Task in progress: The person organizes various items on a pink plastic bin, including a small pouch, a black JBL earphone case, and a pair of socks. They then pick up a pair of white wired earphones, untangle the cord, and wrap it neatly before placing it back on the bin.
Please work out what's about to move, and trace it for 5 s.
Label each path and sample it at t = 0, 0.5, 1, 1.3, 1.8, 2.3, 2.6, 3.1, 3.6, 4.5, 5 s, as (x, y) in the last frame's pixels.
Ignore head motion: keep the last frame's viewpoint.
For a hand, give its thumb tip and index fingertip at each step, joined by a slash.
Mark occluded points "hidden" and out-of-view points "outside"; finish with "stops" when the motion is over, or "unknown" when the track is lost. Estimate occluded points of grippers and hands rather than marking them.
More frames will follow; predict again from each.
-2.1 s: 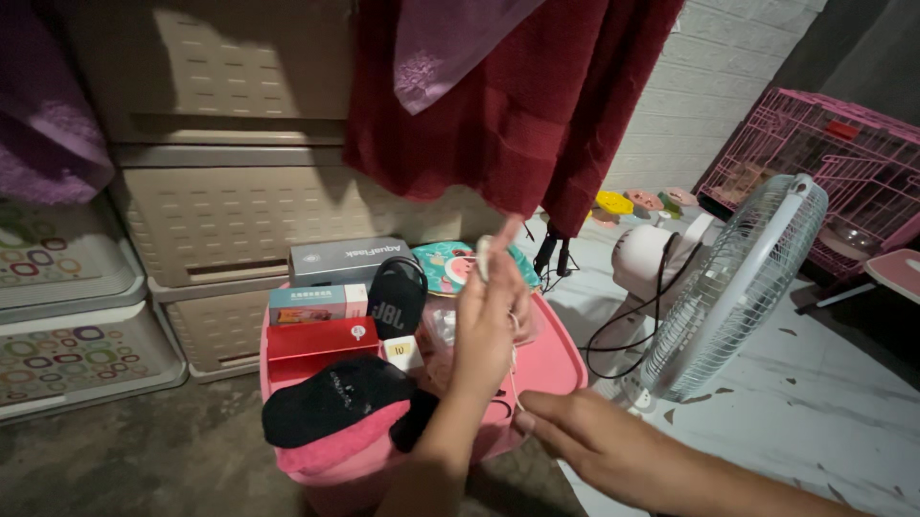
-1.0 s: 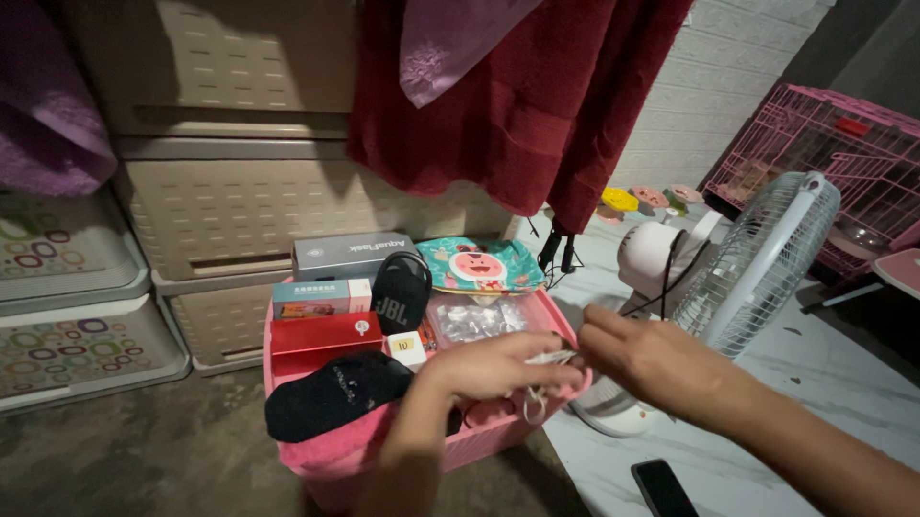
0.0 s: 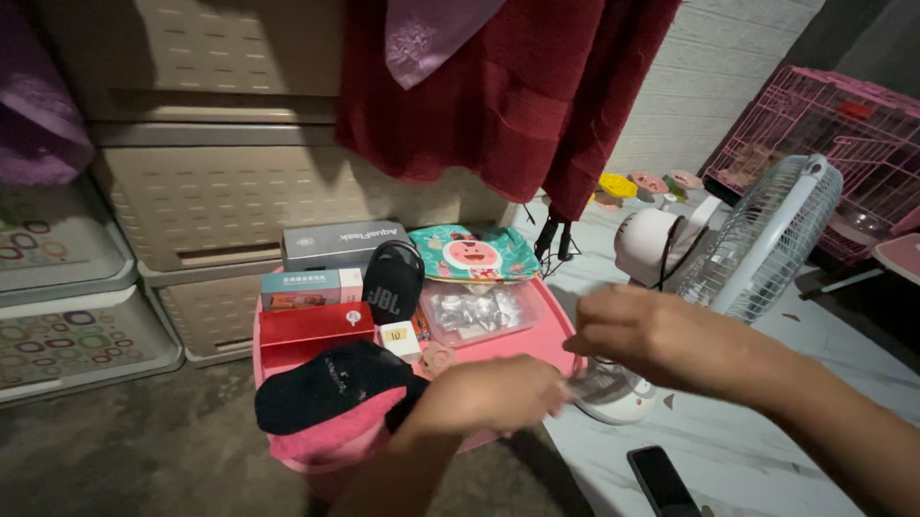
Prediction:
white wired earphones: (578, 382) (544, 298) (612, 323) (575, 278) (569, 295) (603, 328) (578, 291) (570, 292) (570, 275) (581, 281) (583, 282)
left hand: (548, 410)/(559, 408) (521, 307)/(501, 294) (585, 327)/(592, 334) (561, 292)/(552, 299) (548, 305)/(565, 285) (598, 325)/(593, 326) (560, 287)/(589, 310) (555, 292)/(567, 294) (573, 292)/(566, 275) (571, 285)/(562, 281) (572, 300)/(562, 289)
right hand: (608, 361)/(582, 344) (541, 375)/(540, 366) (600, 291)/(585, 301) (585, 305)/(571, 310) (598, 331)/(580, 306) (616, 300)/(599, 296) (609, 294)/(601, 293) (591, 302)/(584, 294) (597, 288)/(587, 289) (603, 285)/(597, 284) (595, 297)/(585, 291)

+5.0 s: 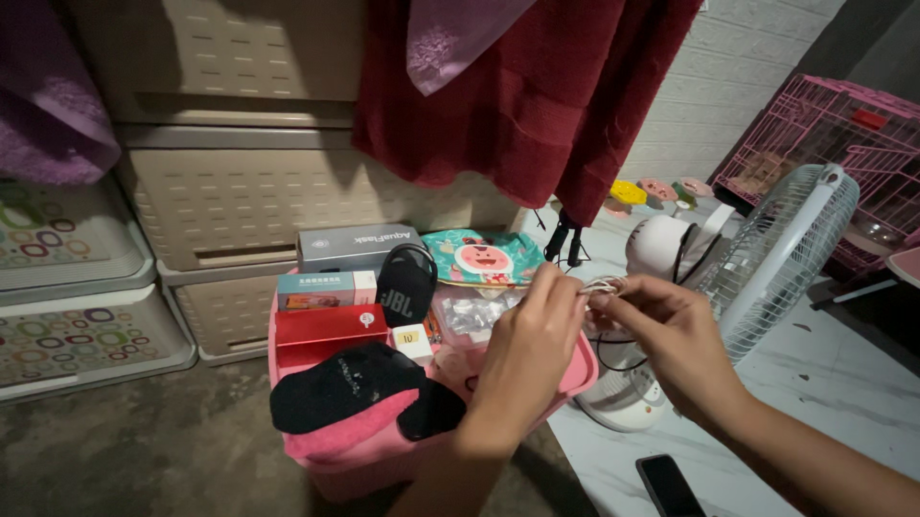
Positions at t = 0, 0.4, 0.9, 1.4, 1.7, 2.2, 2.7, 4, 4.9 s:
white wired earphones: (597, 289) (612, 290) (598, 293) (579, 295) (582, 313) (554, 341) (538, 343) (524, 351) (524, 351)
white charging cable: hidden hidden hidden hidden hidden hidden hidden outside (496, 392)
left hand: (585, 306)/(576, 295) (599, 307)/(585, 303) (596, 304)/(584, 299) (580, 303)/(579, 298) (578, 331)/(573, 327) (540, 350)/(543, 364) (515, 352)/(521, 333) outside (516, 429)/(524, 444)
right hand: (609, 305)/(598, 298) (620, 291)/(606, 301) (619, 296)/(607, 300) (603, 311)/(593, 308) (609, 308)/(602, 305) (570, 347)/(555, 319) (555, 340)/(557, 335) outside (502, 360)/(488, 355)

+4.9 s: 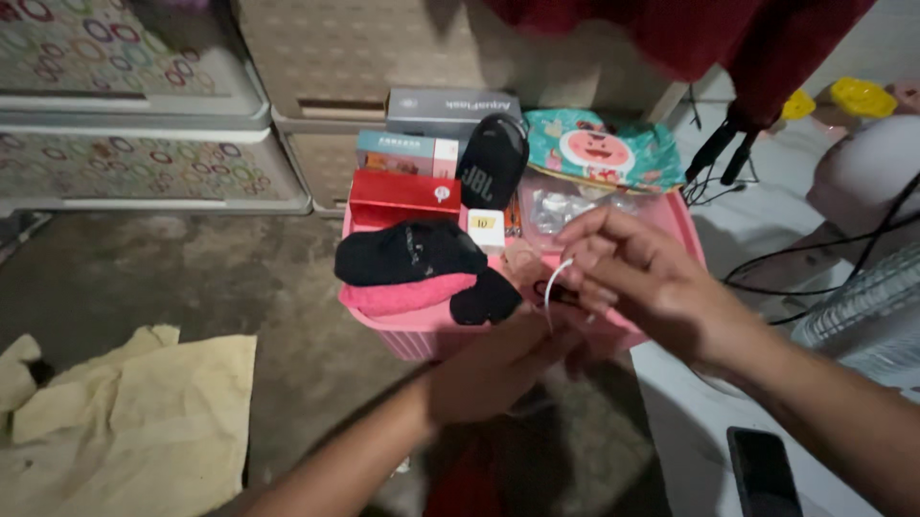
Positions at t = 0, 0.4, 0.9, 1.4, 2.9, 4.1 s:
white charging cable: (552, 292) (550, 286) (521, 227) (506, 285) (567, 192) (554, 151)
left hand: (571, 340)/(578, 359) (573, 268)/(579, 315) (407, 116)/(444, 173) (573, 192)/(521, 129) (564, 164)/(595, 183) (561, 152)/(586, 160)
right hand: (574, 259)/(559, 250) (573, 245)/(549, 230) (534, 273)/(500, 276) (515, 302)/(498, 307) (582, 186)/(563, 209) (565, 215)/(548, 187)

